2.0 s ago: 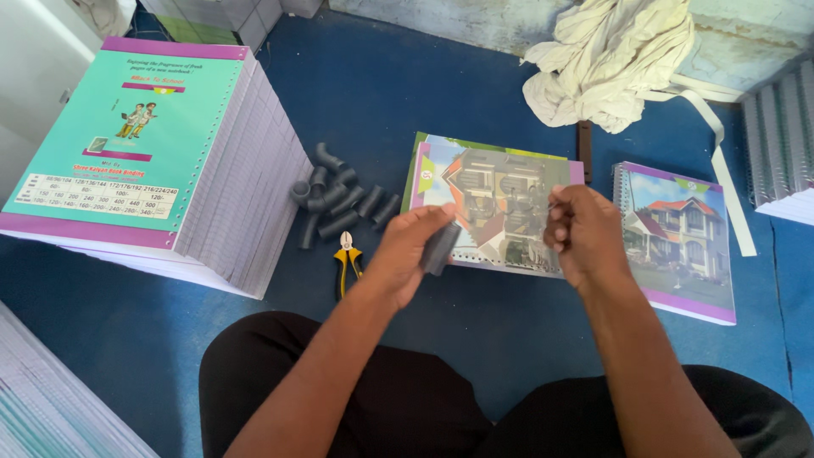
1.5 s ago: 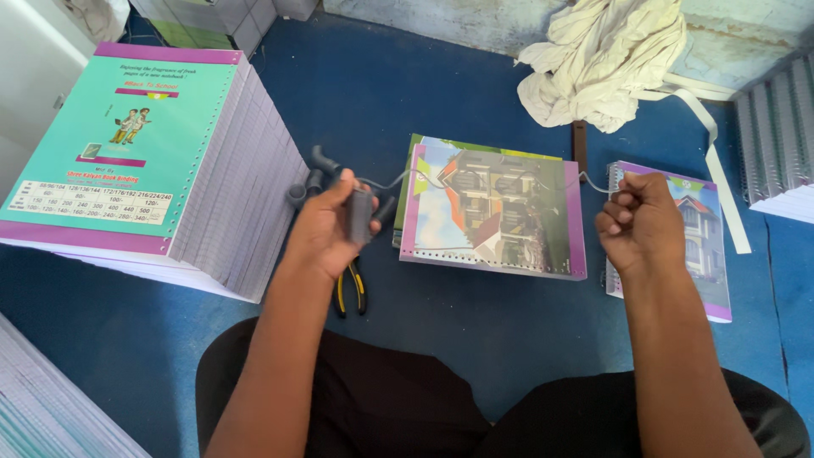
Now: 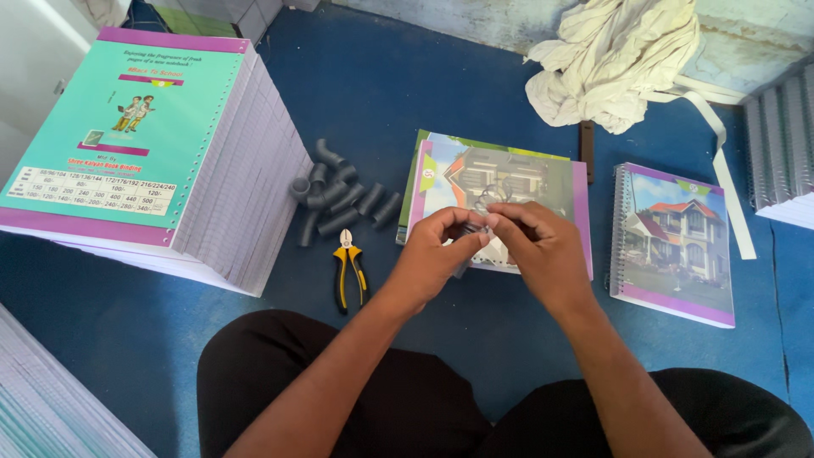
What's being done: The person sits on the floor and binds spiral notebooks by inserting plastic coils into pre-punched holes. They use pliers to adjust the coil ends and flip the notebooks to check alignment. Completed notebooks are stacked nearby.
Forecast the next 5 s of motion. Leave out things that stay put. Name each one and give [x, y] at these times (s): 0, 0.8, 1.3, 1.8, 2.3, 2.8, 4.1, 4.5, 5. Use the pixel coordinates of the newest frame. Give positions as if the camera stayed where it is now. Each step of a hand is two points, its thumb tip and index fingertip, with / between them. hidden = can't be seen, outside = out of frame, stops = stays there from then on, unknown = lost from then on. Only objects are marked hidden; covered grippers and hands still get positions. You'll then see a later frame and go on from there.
grey plastic spiral coil: [476, 225] [500, 221] [492, 214] [484, 181] [480, 177] [484, 201] [480, 207] [480, 214] [506, 212]
left hand: [486, 237]/[486, 226] [466, 237]/[460, 230] [426, 223]/[441, 216] [341, 170]/[345, 183] [279, 172]/[288, 176] [412, 184]/[421, 191] [479, 237]/[473, 217] [483, 243]/[479, 222] [476, 235]/[466, 212]
right hand: [493, 219]/[490, 210] [555, 189]/[550, 195] [560, 192]/[560, 204] [645, 176]/[642, 185] [691, 180]/[690, 188] [571, 184]/[566, 194] [487, 225]/[485, 207] [495, 221]/[489, 217] [541, 195]/[536, 197]

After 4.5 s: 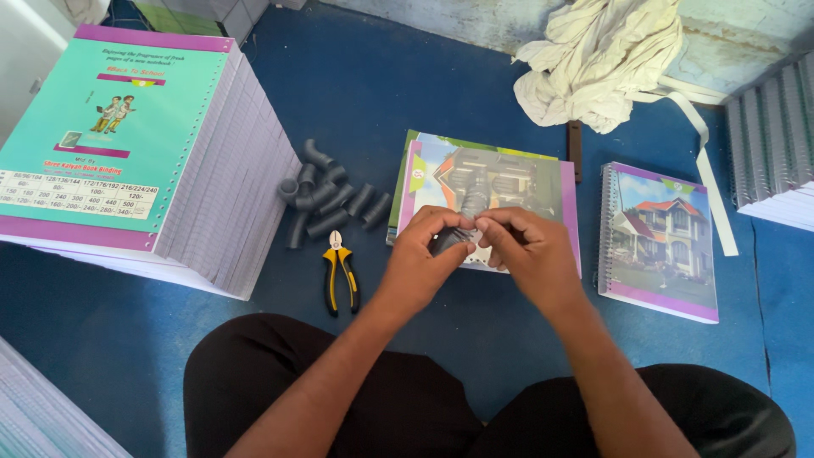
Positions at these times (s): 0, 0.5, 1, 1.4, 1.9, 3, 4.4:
grey plastic spiral coil: [471, 216] [497, 215] [500, 220] [489, 216] [479, 179] [511, 202] [472, 212]
left hand: [474, 246]/[470, 225] [467, 238]/[457, 215] [451, 231]/[457, 227] [409, 221]/[419, 216] [306, 172]/[310, 181] [440, 207]/[452, 215] [477, 242]/[474, 223]
right hand: [486, 224]/[480, 220] [531, 197]/[526, 200] [562, 185]/[554, 192] [569, 187]/[565, 201] [659, 180]/[653, 187] [573, 179]/[566, 188] [485, 226]/[485, 206]

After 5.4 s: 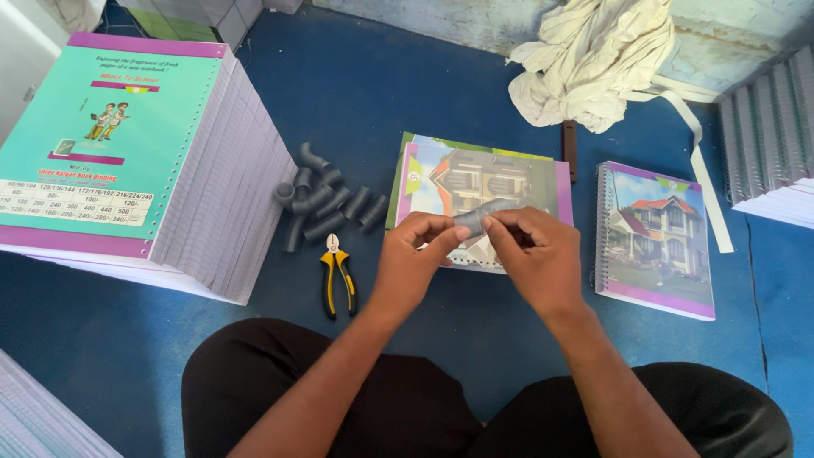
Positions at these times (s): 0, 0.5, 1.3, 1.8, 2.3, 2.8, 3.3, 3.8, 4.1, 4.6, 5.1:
grey plastic spiral coil: [474, 221] [471, 220] [470, 176] [494, 181] [503, 187] [491, 179] [485, 219] [456, 234] [452, 220] [456, 231] [449, 242]
left hand: [464, 233]/[459, 232] [436, 218]/[445, 235] [253, 165]/[259, 179] [227, 169]/[233, 182] [215, 180]/[220, 188] [348, 172]/[355, 191] [433, 216]/[443, 229] [459, 231]/[456, 217] [446, 231]/[446, 209] [447, 254]/[445, 224] [461, 259]/[461, 207]
right hand: [488, 222]/[488, 219] [502, 215]/[500, 212] [670, 173]/[660, 183] [738, 187]/[729, 193] [766, 196]/[755, 202] [659, 180]/[653, 185] [515, 220]/[512, 220] [446, 277]/[445, 262] [486, 237]/[484, 228] [503, 220]/[500, 209] [479, 244]/[474, 234]

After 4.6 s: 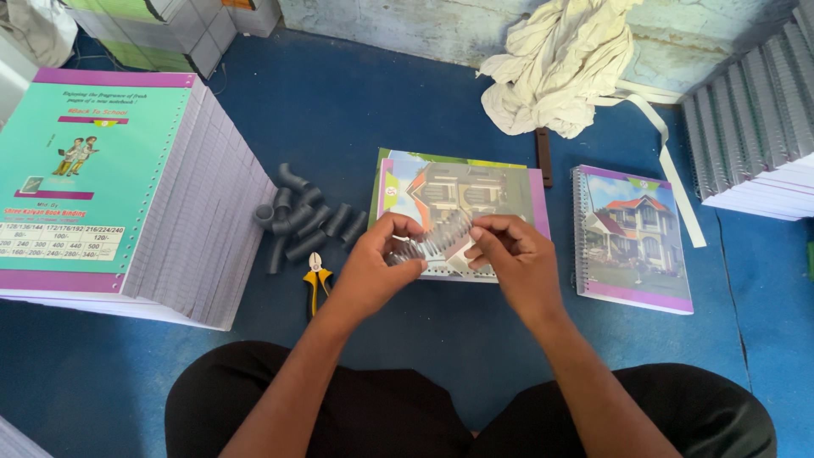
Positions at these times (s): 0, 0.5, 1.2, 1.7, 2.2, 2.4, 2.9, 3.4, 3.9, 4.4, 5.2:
grey plastic spiral coil: [431, 243] [424, 254] [422, 257] [423, 258] [420, 256] [417, 254] [407, 264] [371, 260] [334, 288] [312, 313] [325, 303]
left hand: [423, 266]/[420, 237] [436, 271]/[433, 219] [438, 266]/[437, 252] [440, 257]/[439, 247] [439, 251]/[439, 242] [439, 250]/[438, 240] [425, 247]/[427, 235] [394, 272]/[397, 255] [372, 283]/[371, 270] [367, 278]/[359, 251] [375, 266]/[376, 282]
right hand: [476, 230]/[474, 219] [455, 255]/[449, 245] [455, 262]/[446, 253] [464, 241]/[457, 247] [469, 236]/[460, 241] [466, 237]/[458, 240] [443, 253]/[435, 250] [409, 272]/[399, 269] [383, 290]/[374, 287] [378, 287]/[368, 285] [380, 281]/[371, 285]

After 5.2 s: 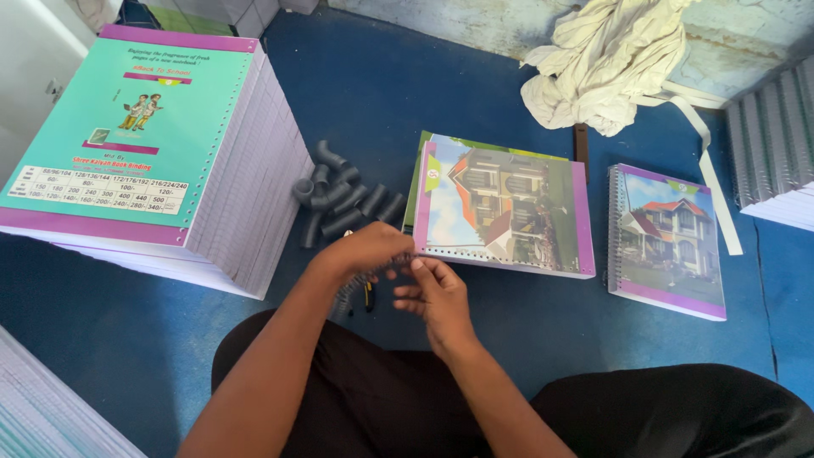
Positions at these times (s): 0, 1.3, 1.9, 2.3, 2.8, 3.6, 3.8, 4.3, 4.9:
grey plastic spiral coil: [360, 280] [372, 269] [371, 268] [370, 269] [373, 270] [372, 268] [371, 268] [370, 269] [364, 273]
right hand: [417, 262]/[406, 265] [420, 251]/[408, 261] [419, 246]/[407, 259] [420, 252]/[401, 258] [421, 253]/[405, 258] [423, 250]/[408, 260] [422, 250]/[407, 258] [424, 250]/[405, 256] [413, 251]/[405, 256]

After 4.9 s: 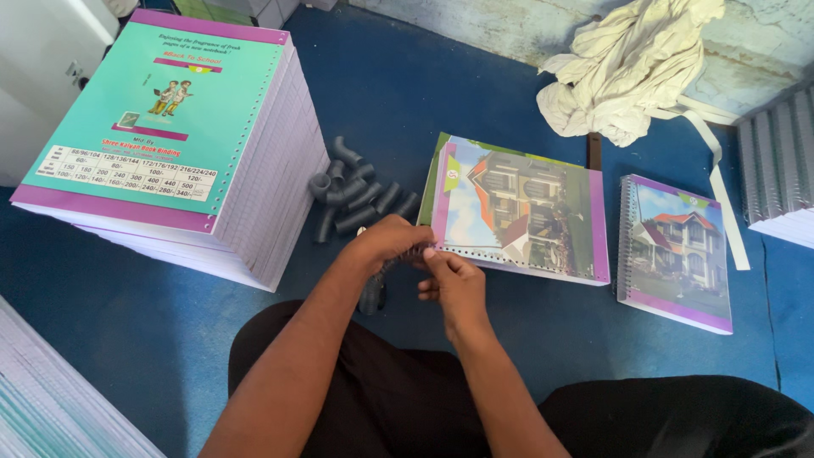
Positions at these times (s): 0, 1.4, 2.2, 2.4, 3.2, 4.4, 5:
grey plastic spiral coil: [384, 270] [445, 271] stops
unbound punched notebook with house cover: [520, 211] [518, 213] [521, 223] [524, 220] [553, 167] stops
left hand: [430, 236]/[429, 250] [439, 234]/[440, 241] [447, 226]/[442, 237] [452, 206]/[448, 222] [458, 183]/[461, 160] [472, 183]/[462, 157] [480, 176]/[468, 160]
right hand: [429, 251]/[420, 256] [562, 250]/[574, 273] [585, 223]/[578, 225] [589, 221]/[577, 220] [609, 198]/[617, 177] [612, 200]/[619, 169] [601, 194]/[610, 175]

